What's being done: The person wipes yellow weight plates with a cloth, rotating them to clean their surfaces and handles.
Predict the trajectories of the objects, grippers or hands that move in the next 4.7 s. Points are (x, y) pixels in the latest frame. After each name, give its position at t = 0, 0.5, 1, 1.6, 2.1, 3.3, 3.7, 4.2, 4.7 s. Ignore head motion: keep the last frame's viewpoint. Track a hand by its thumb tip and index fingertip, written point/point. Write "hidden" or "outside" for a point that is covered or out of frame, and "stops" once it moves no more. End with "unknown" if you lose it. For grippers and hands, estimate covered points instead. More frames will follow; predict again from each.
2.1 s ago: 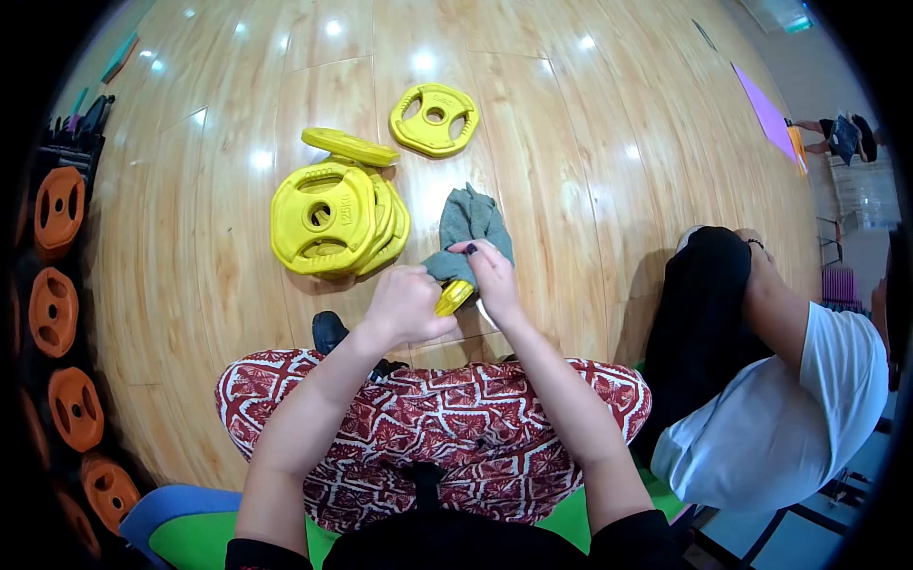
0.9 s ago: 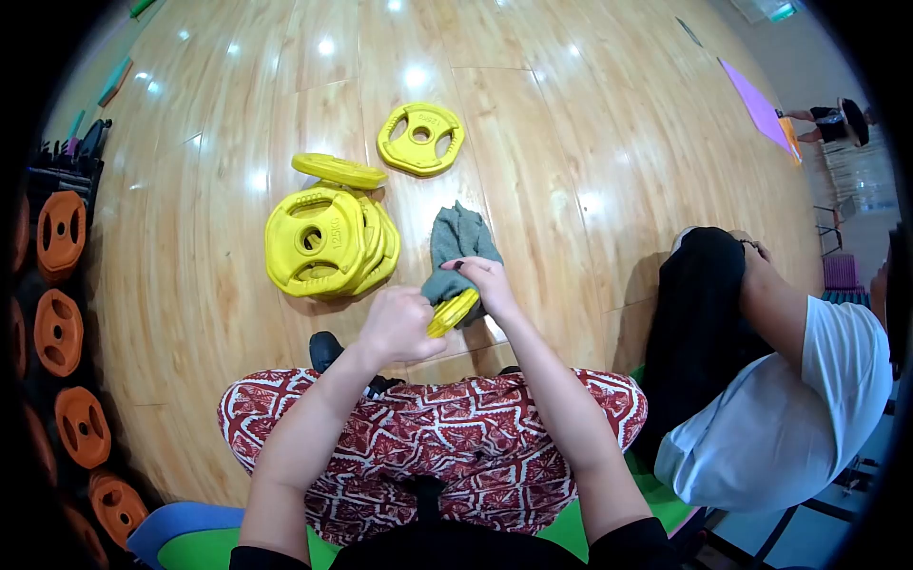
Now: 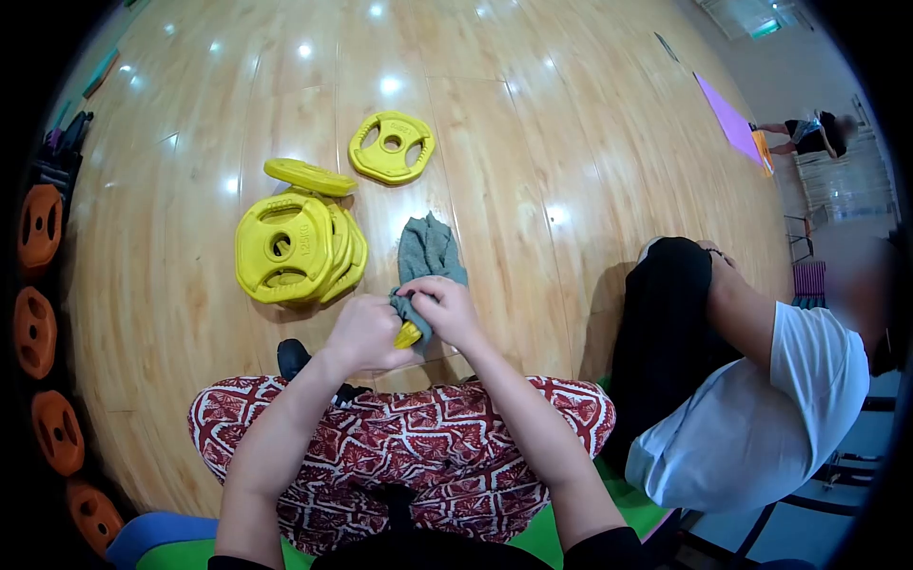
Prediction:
yellow weight plate: (409, 335) (407, 328) (417, 318) (425, 320) (418, 320) (407, 331) (435, 304) (429, 311) (411, 336)
grey-green cloth: (428, 262) (424, 258) (422, 259) (428, 271) (444, 271) (435, 268) (448, 266) stops
left hand: (407, 350)/(389, 334) (400, 347)/(382, 330) (409, 339)/(385, 324) (405, 344)/(387, 328) (399, 345)/(385, 330) (408, 338)/(390, 328) (411, 323)/(400, 307) (415, 336)/(404, 320) (421, 343)/(415, 316)
right hand: (415, 298)/(408, 293) (422, 293)/(409, 284) (443, 281)/(436, 281) (484, 262)/(475, 270) (489, 273)/(475, 274) (415, 300)/(417, 300) (498, 254)/(477, 263) (460, 274)/(456, 281) (408, 301)/(416, 306)

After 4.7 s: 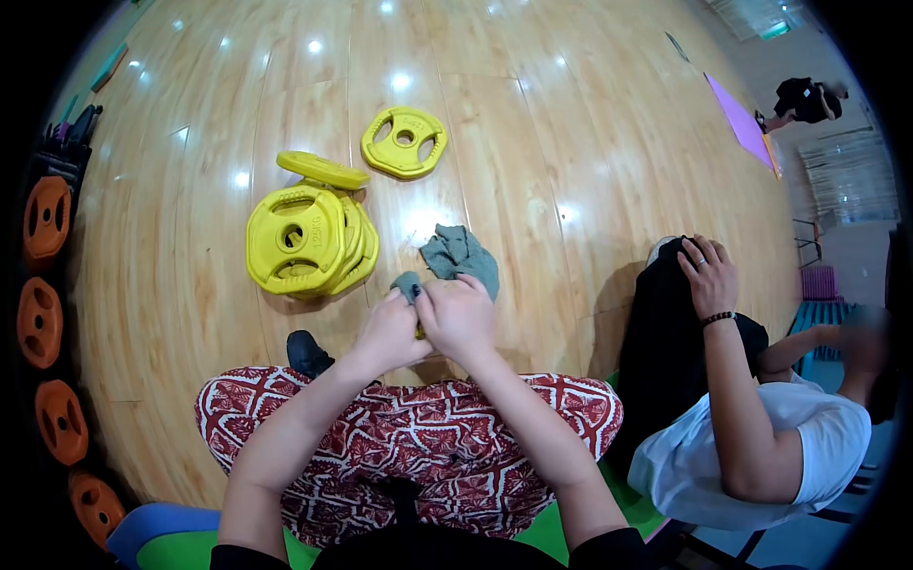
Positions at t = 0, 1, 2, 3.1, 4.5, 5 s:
yellow weight plate: (422, 329) (432, 311) (435, 305) (433, 309) (432, 304) (422, 311)
left hand: (431, 336)/(426, 309) (419, 330)/(413, 321) (431, 326)/(415, 323) (427, 329)/(416, 322) (423, 329)/(411, 322) (419, 328)/(408, 318)
right hand: (420, 294)/(428, 299) (467, 266)/(454, 271) (459, 261)/(451, 272) (452, 261)/(446, 276) (468, 254)/(464, 268) (444, 266)/(448, 278)

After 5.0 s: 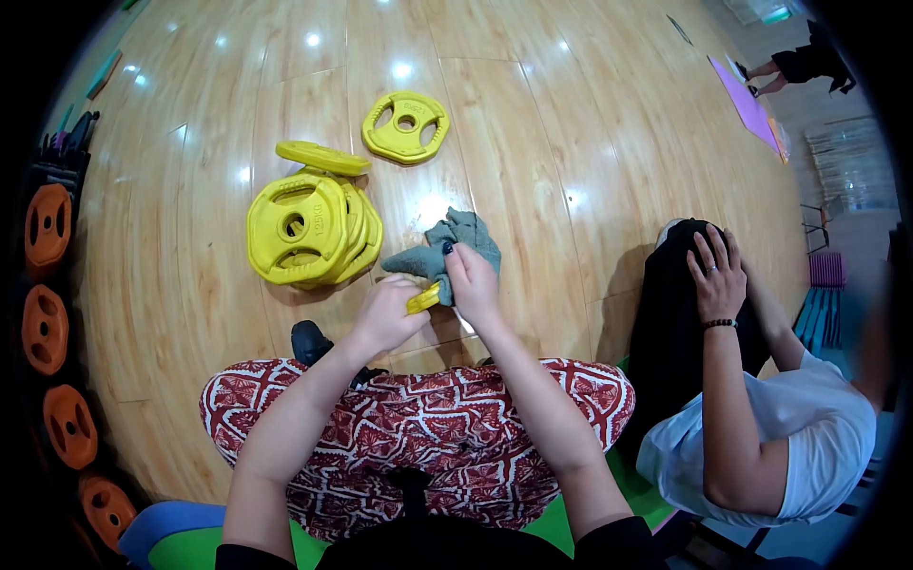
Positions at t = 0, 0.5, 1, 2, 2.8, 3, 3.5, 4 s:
right hand: (449, 250)/(454, 262) (480, 240)/(485, 252) (452, 241)/(465, 258) (463, 243)/(470, 257) (450, 250)/(459, 263) (458, 241)/(465, 255) (450, 245)/(459, 258) (483, 244)/(487, 257)

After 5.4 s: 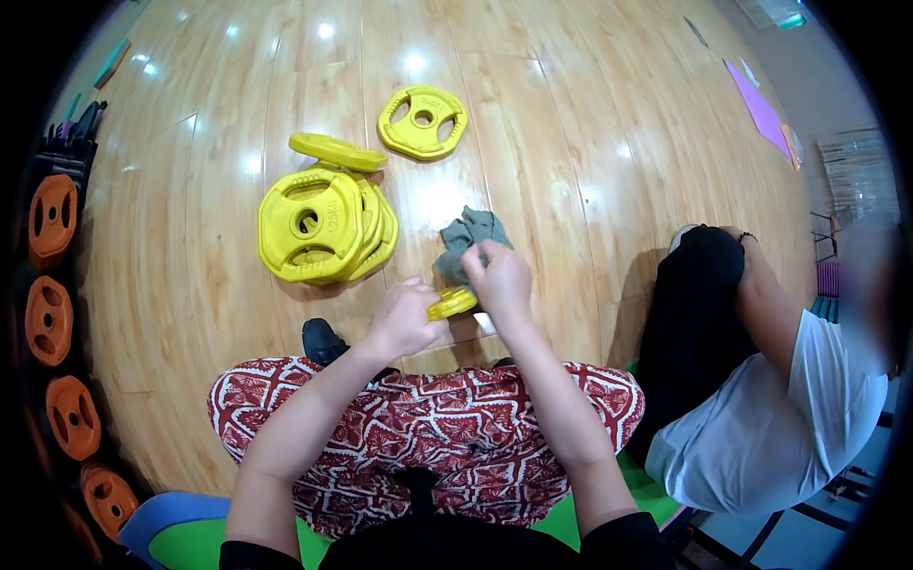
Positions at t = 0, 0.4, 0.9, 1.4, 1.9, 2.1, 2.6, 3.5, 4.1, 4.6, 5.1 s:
yellow weight plate: (452, 302) (441, 317) (454, 305) (454, 304) (462, 303) (462, 304) (449, 302) (412, 327) (419, 318) (425, 327) (466, 308)
grey-green cloth: (468, 242) (468, 244) (467, 239) (460, 251) (470, 249) (471, 249) (469, 243) (482, 285) (460, 263) (469, 266) (470, 255)
left hand: (442, 320)/(433, 313) (449, 318)/(440, 308) (446, 324)/(431, 315) (447, 319)/(434, 312) (445, 324)/(435, 315) (445, 324)/(435, 317) (441, 320)/(429, 311) (427, 339)/(407, 323) (427, 330)/(418, 306) (434, 331)/(417, 318) (462, 316)/(460, 297)
right hand: (470, 248)/(477, 261) (449, 263)/(458, 272) (469, 248)/(476, 259) (476, 249)/(481, 262) (493, 251)/(497, 261) (495, 253)/(500, 264) (471, 254)/(470, 268) (422, 313)/(436, 320) (440, 264)/(453, 267) (434, 282)/(447, 278) (483, 250)/(491, 251)

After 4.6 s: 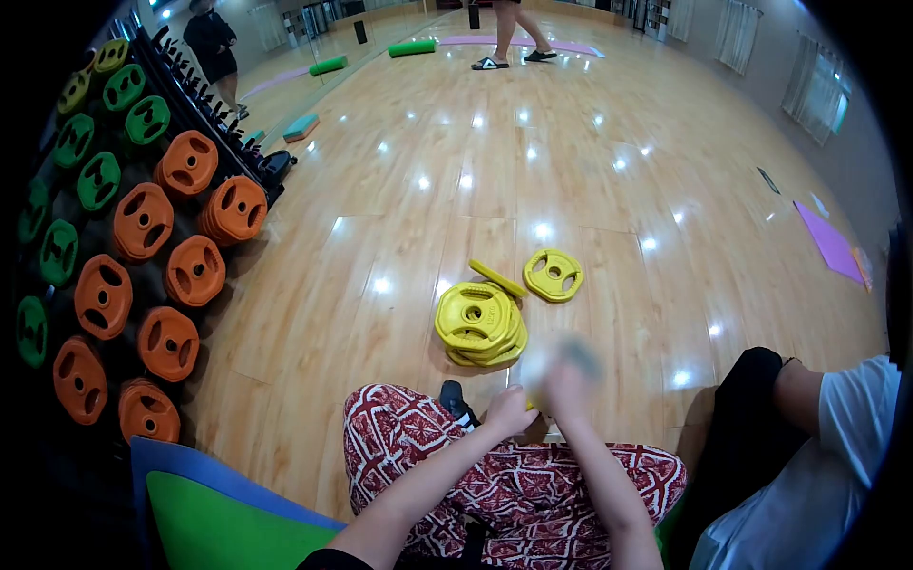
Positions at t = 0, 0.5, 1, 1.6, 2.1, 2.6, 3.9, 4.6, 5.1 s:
yellow weight plate: (532, 403) (565, 393) (559, 387) (566, 384) (561, 380) (563, 379) (551, 381) (545, 388) (542, 381)
left hand: (538, 405)/(528, 397) (561, 397)/(562, 385) (552, 396)/(555, 381) (557, 392)/(562, 380) (560, 383)/(558, 376) (557, 384)/(560, 375) (544, 389)/(545, 379) stops
right hand: (547, 370)/(556, 369) (582, 360)/(587, 362) (576, 356)/(582, 358) (582, 358)/(588, 361) (577, 353)/(582, 358) (578, 356)/(582, 356) (575, 349)/(581, 353) (562, 357)/(567, 362) (559, 353)/(565, 356)

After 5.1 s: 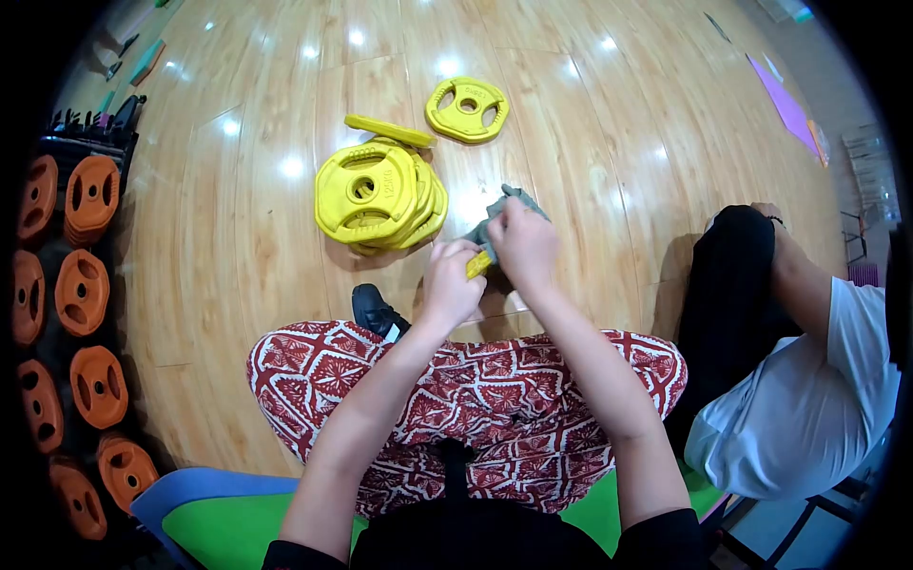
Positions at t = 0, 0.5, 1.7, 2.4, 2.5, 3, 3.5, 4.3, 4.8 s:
grey-green cloth: (504, 221) (515, 216) (515, 210) (514, 211) (517, 210) (522, 212) (524, 224) (541, 230) (525, 228)
left hand: (477, 274)/(478, 258) (491, 279)/(491, 263) (496, 279)/(495, 261) (494, 274)/(495, 259) (494, 271)/(493, 259) (492, 278)/(492, 259) (476, 284)/(472, 270) (451, 276)/(463, 251) (458, 275)/(467, 254)
right hand: (496, 221)/(507, 223) (511, 226)/(521, 227) (489, 238)/(500, 248) (510, 224)/(517, 236) (489, 240)/(501, 250) (488, 241)/(499, 251) (546, 201)/(548, 215) (571, 195)/(569, 209) (476, 234)/(484, 220)

